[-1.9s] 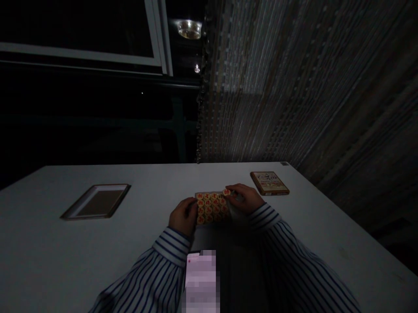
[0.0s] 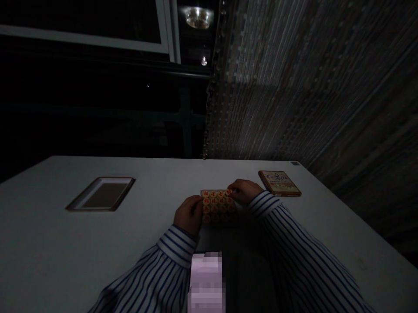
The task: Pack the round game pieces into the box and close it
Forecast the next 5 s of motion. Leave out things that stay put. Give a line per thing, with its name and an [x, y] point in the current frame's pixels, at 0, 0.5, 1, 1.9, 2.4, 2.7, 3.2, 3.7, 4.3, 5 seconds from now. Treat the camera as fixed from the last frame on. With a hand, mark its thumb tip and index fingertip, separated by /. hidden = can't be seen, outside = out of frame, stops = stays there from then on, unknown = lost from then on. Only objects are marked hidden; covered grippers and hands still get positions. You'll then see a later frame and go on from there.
left hand: [201, 203]/[204, 200] [200, 203]/[204, 200] [201, 204]/[205, 200] [202, 204]/[205, 201] [202, 204]/[205, 200] [202, 204]/[205, 201] [202, 204]/[205, 200] [202, 204]/[205, 200] [207, 214]/[201, 197] [201, 226]/[202, 201]
right hand: [230, 194]/[228, 190] [230, 194]/[227, 190] [230, 194]/[228, 191] [231, 194]/[228, 192] [231, 194]/[228, 193] [230, 194]/[228, 192] [223, 194]/[219, 191] [223, 193]/[220, 191] [240, 217]/[236, 197] unknown

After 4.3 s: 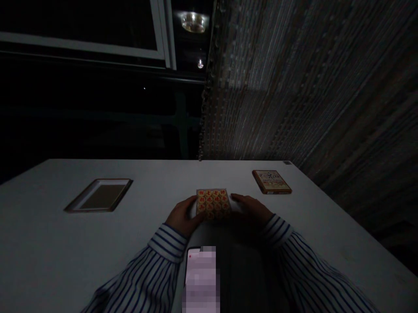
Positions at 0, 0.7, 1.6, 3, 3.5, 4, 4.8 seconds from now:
left hand: [203, 212]/[197, 196] [197, 224]/[198, 200] [197, 221]/[198, 200] [150, 226]/[150, 212] [118, 239]/[122, 223] [85, 241]/[91, 229] [66, 203]/[60, 200]

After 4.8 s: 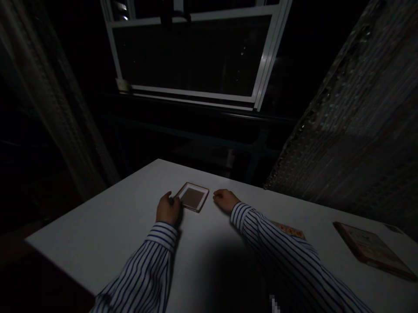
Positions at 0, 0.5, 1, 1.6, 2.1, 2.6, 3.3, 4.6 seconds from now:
printed cardboard box lid: [192, 197] [192, 196] [193, 197] [194, 197] [202, 199] [217, 208] [251, 224] [259, 236]
right hand: [215, 197]/[213, 195] [209, 189]/[208, 190] [209, 190]/[205, 191] [212, 190]/[209, 189] [223, 193]/[220, 191] [243, 204]/[238, 201] [292, 231]/[281, 223] [295, 308]/[293, 274]

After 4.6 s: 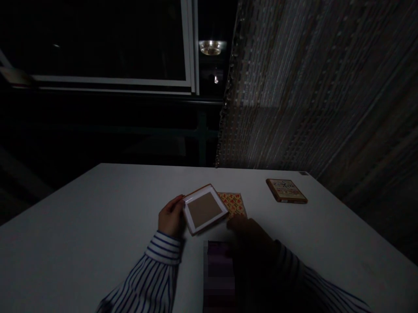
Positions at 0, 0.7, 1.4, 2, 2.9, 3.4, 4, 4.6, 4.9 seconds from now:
printed cardboard box lid: [205, 209] [211, 207] [218, 207] [222, 201] stops
left hand: [184, 201]/[182, 197] [191, 196]/[190, 192] [200, 195]/[199, 192] [199, 195]/[199, 190] [208, 202]/[203, 189] [206, 201]/[203, 190] [205, 200]/[203, 192] stops
right hand: [227, 253]/[228, 228] [237, 219]/[237, 203] [244, 216]/[237, 204] [246, 215]/[241, 202] [247, 215]/[243, 202] [247, 214]/[245, 200] [249, 211]/[245, 196] [248, 202]/[246, 192] [247, 206]/[243, 196]

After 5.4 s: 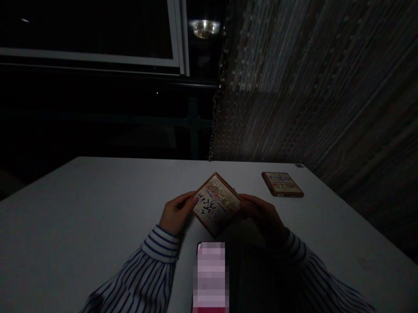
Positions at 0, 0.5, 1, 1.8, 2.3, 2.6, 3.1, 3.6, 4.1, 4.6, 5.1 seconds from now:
printed cardboard box lid: [216, 203] [220, 196] [220, 195] [219, 193] [219, 195] [216, 194] [215, 192] [211, 191] [216, 200] [220, 203] [220, 204]
left hand: [198, 198]/[199, 193] [199, 198]/[199, 192] [208, 208]/[207, 202] [205, 204]/[203, 197] [206, 204]/[205, 198] [202, 200]/[199, 194] [201, 201]/[196, 189] [196, 198]/[194, 191] [199, 200]/[199, 192] [202, 202]/[201, 192] [202, 203]/[201, 192]
right hand: [241, 205]/[237, 197] [247, 199]/[241, 193] [247, 199]/[242, 192] [245, 201]/[241, 193] [245, 201]/[240, 193] [241, 205]/[236, 197] [240, 207]/[237, 199] [243, 205]/[239, 197] [243, 205]/[238, 195] [243, 206]/[240, 191] [241, 208]/[241, 192]

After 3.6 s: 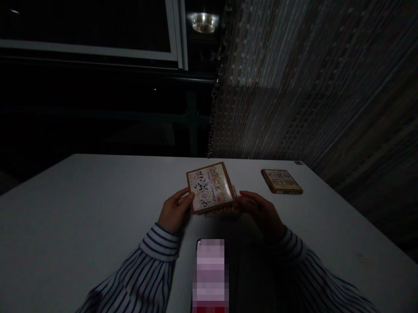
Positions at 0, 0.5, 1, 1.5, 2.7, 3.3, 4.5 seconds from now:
printed cardboard box lid: [210, 188] [215, 197] [219, 200] [219, 201] [222, 198] [225, 192] [223, 191]
left hand: [195, 195]/[193, 188] [198, 197]/[198, 189] [201, 199]/[200, 188] [201, 200]/[200, 189] [202, 202]/[200, 189] [202, 203]/[199, 189] [200, 199]/[198, 188]
right hand: [242, 202]/[238, 194] [243, 201]/[238, 191] [243, 202]/[239, 187] [241, 205]/[240, 188] [242, 204]/[242, 189] [245, 200]/[248, 186] [243, 202]/[248, 185]

